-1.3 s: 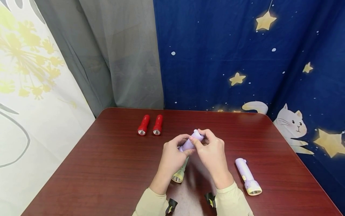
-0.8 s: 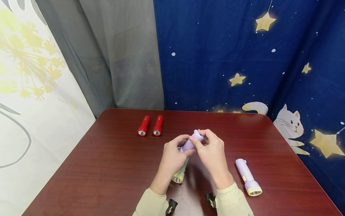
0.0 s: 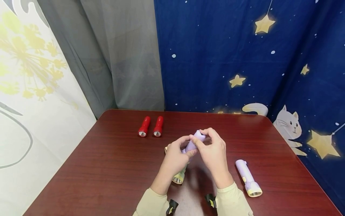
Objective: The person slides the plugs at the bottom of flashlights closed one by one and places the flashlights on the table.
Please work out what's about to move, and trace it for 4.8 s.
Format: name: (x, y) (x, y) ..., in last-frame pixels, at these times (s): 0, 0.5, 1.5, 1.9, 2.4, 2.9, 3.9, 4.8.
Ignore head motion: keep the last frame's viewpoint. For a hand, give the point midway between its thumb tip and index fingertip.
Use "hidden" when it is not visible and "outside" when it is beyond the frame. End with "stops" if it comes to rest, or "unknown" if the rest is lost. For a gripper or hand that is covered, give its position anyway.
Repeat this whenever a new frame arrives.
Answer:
purple flashlight with yellow rim: (191, 144) (191, 144) (191, 144) (190, 137) (189, 132) (182, 119) (173, 126) (176, 127)
left hand: (192, 143) (192, 145) (191, 145) (187, 139) (186, 132) (180, 116) (170, 124) (172, 122)
right hand: (192, 136) (194, 136) (193, 135) (192, 133) (193, 132) (191, 135) (182, 150) (181, 158)

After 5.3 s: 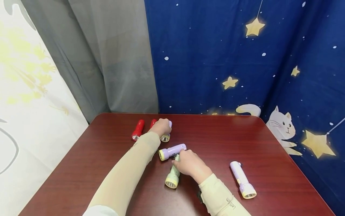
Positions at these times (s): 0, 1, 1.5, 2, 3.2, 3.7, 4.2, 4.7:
pale green flashlight: (175, 172) (175, 170) (174, 170) (177, 174) (180, 150) (179, 149) (175, 153) (174, 152)
left hand: (165, 129) (166, 133) (166, 132) (166, 126) (178, 142) (177, 140) (172, 139) (178, 138)
right hand: (174, 162) (175, 163) (174, 164) (175, 167) (182, 137) (181, 140) (178, 141) (176, 141)

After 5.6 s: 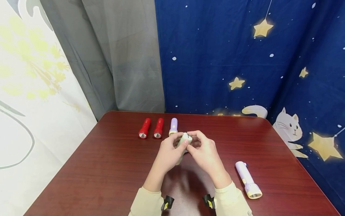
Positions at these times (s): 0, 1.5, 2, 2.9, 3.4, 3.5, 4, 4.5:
right hand: (183, 140) (184, 143) (183, 141) (182, 144) (182, 146) (182, 146) (182, 147) (183, 149)

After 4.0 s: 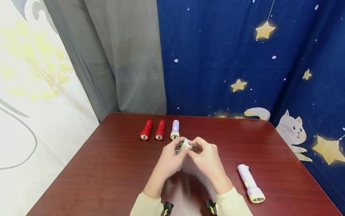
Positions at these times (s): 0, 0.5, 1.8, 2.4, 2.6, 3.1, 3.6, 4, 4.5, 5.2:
pale green flashlight: (184, 149) (185, 150) (175, 151) (174, 151) (174, 151) (172, 147) (181, 136) (188, 125) (187, 126) (188, 129)
left hand: (185, 144) (186, 145) (172, 139) (170, 139) (170, 138) (168, 136) (168, 135) (167, 137) (168, 140) (169, 143)
right hand: (184, 149) (184, 152) (173, 160) (172, 162) (172, 162) (170, 161) (178, 148) (186, 136) stops

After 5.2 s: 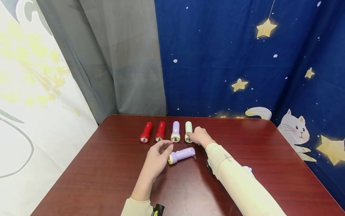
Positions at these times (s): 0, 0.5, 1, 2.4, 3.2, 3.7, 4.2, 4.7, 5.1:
pale green flashlight: (189, 131) (190, 133) (191, 132) (195, 138) stops
purple flashlight with yellow rim: (182, 155) (182, 155) (182, 155) (187, 154) (192, 136) (197, 140) (195, 143) (190, 158) (190, 159)
left hand: (170, 145) (173, 144) (175, 148) (175, 152) (180, 139) (183, 141) (179, 138) (179, 131) (180, 132)
right hand: (187, 136) (188, 138) (189, 137) (190, 145) (186, 131) (188, 131) (187, 131) (181, 138) (181, 140)

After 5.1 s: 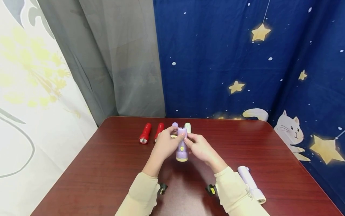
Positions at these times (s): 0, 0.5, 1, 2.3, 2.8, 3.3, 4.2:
purple flashlight with yellow rim: (182, 145) (183, 146) (184, 148) (186, 149) stops
left hand: (178, 130) (181, 133) (183, 135) (184, 137) stops

